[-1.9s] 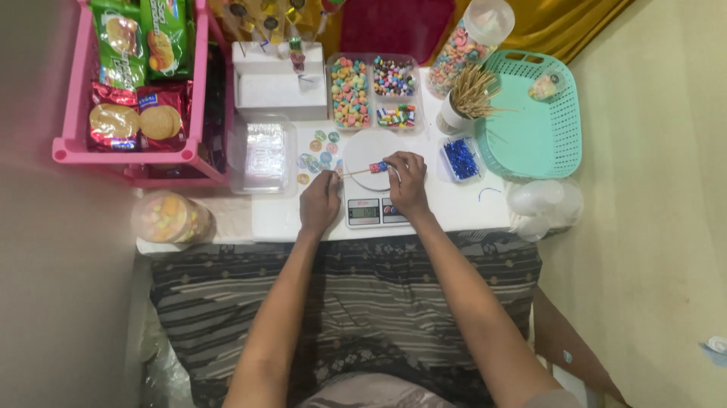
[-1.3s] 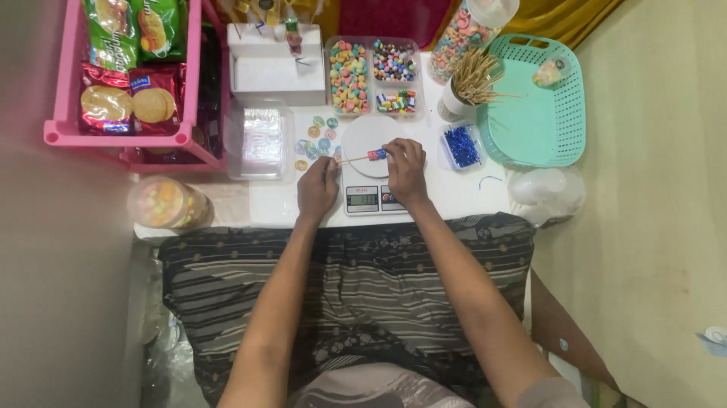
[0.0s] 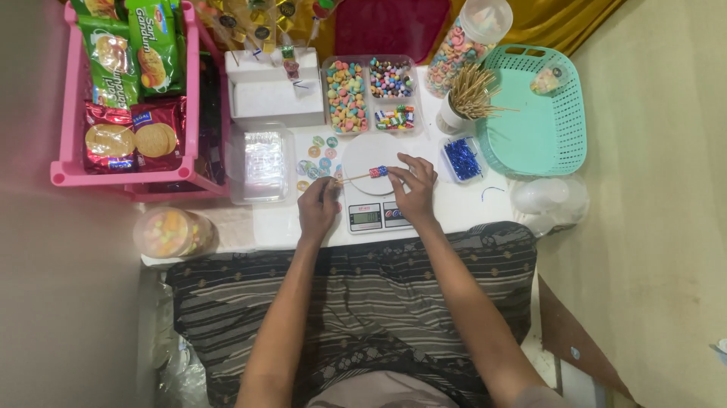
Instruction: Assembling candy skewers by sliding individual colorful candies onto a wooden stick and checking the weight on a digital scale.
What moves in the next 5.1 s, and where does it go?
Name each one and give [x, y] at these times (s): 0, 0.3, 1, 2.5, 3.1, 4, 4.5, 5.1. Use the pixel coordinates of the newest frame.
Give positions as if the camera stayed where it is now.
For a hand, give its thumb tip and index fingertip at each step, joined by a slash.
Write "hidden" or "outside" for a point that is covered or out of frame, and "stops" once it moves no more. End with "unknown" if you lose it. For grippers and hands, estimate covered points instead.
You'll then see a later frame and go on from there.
green cube candy: hidden hidden hidden hidden hidden hidden [393, 120] [399, 167]
left hand: [332, 182]/[339, 183] [333, 185]/[338, 184] [334, 184]/[341, 189] [359, 197]/[344, 172] [358, 195]/[350, 170] [360, 196]/[347, 168] [359, 197]/[345, 170] [343, 190]/[345, 182]
right hand: [389, 174]/[386, 170] [388, 173]/[387, 171] [387, 175]/[384, 168] [391, 177]/[401, 153] [394, 172]/[401, 151] [383, 125]/[388, 118] [396, 128]/[392, 120] [397, 172]/[398, 165]

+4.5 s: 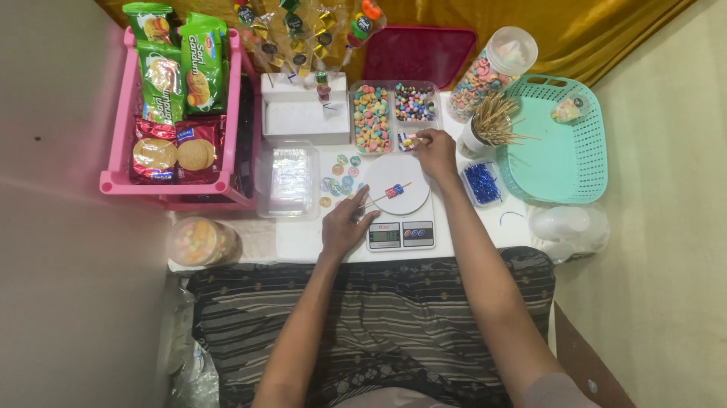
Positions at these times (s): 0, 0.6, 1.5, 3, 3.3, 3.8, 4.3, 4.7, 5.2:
green cube candy: [416, 141] [421, 185] [416, 178] [413, 181] [412, 181] [409, 184] [411, 190] stops
left hand: [380, 213]/[368, 186] [365, 205]/[368, 198] stops
right hand: [418, 148]/[415, 140] [419, 190]/[420, 184] [417, 184]/[418, 178] [414, 187]/[415, 181] [412, 188]/[413, 182] [411, 189]/[411, 185] [415, 192]/[414, 182] [412, 194]/[412, 185] [409, 195]/[410, 186]

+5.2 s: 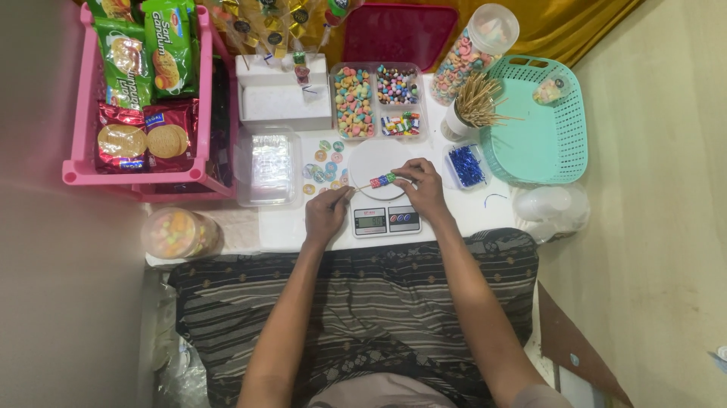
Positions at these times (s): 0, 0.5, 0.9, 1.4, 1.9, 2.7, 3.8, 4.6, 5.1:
left hand: [347, 196]/[350, 187] [349, 196]/[350, 188] [349, 195]/[351, 188] [346, 196]/[350, 186] [351, 192]/[349, 182] [363, 200]/[348, 176] stops
right hand: [391, 181]/[392, 172] [393, 181]/[393, 168] [391, 179]/[391, 170] [395, 179]/[405, 153] [395, 179]/[405, 158] [400, 173]/[412, 158] stops

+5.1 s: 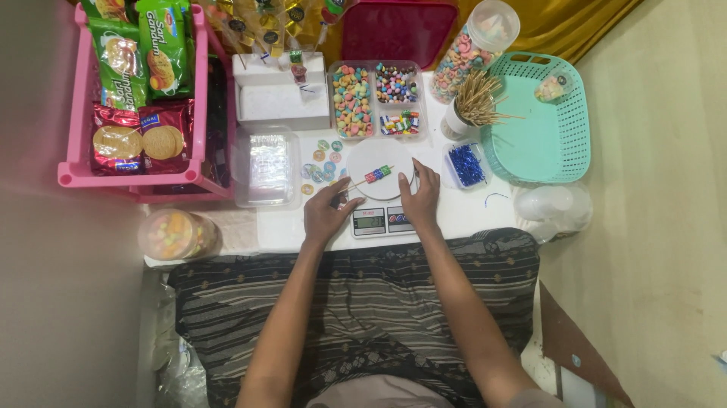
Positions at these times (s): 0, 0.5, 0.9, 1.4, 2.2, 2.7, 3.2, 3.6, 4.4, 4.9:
yellow cube candy: hidden hidden hidden [394, 122] [400, 163] [398, 166] [396, 167] stops
left hand: [364, 202]/[348, 179] [363, 201]/[347, 179] [361, 202]/[346, 180] [363, 204]/[347, 180] [362, 205]/[347, 183] [350, 199]/[348, 190] stops
right hand: [401, 173]/[412, 160] [417, 154]/[423, 149] [389, 124]/[388, 118] [391, 129]/[389, 115] [403, 170]/[400, 157] [402, 172]/[400, 160] [396, 173]/[397, 161] [394, 173]/[395, 163] stops

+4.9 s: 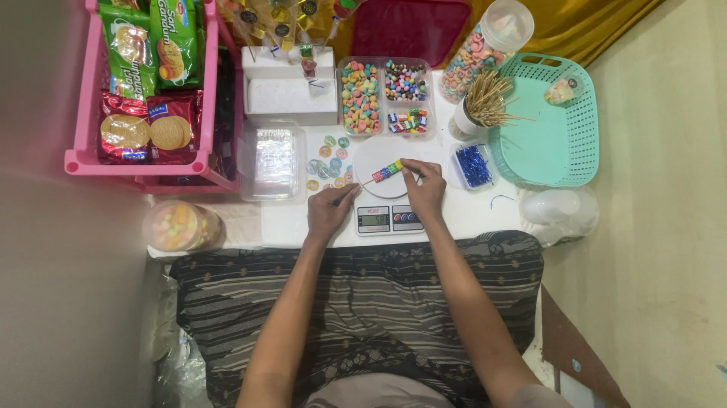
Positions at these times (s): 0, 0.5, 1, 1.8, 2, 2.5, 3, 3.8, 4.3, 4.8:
left hand: [357, 192]/[357, 184] [357, 190]/[357, 183] [355, 188]/[353, 184] [357, 189]/[352, 178] [358, 191]/[352, 179] [354, 191]/[350, 181] [353, 187]/[347, 186] [347, 184]/[342, 183] [343, 184]/[337, 175] [347, 186]/[345, 180]
right hand: [403, 171]/[402, 162] [401, 170]/[399, 163] [405, 172]/[408, 158] [413, 185]/[420, 163] [414, 185]/[422, 162] [411, 190]/[425, 162] [413, 188]/[419, 165] [408, 190]/[418, 166] [419, 185]/[435, 160] [407, 189]/[425, 164]

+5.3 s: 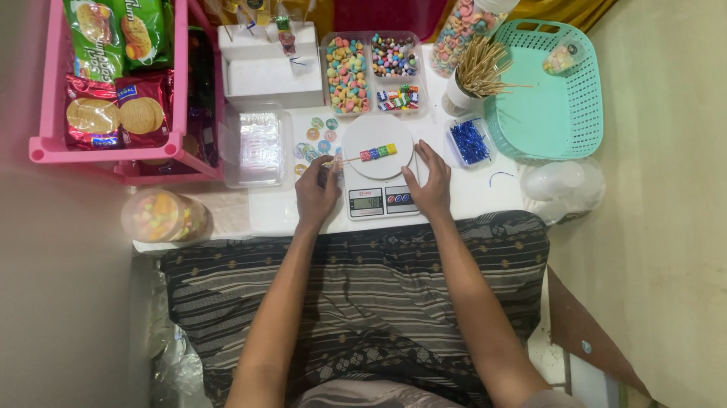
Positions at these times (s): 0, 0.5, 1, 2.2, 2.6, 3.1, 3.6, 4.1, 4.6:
left hand: [336, 166]/[334, 160] [336, 166]/[335, 166] [339, 167]/[336, 168] [355, 178]/[350, 169] [371, 189]/[351, 155] [339, 166]/[339, 156] [335, 168]/[340, 156] [340, 171]/[343, 156] [269, 143]/[261, 128]

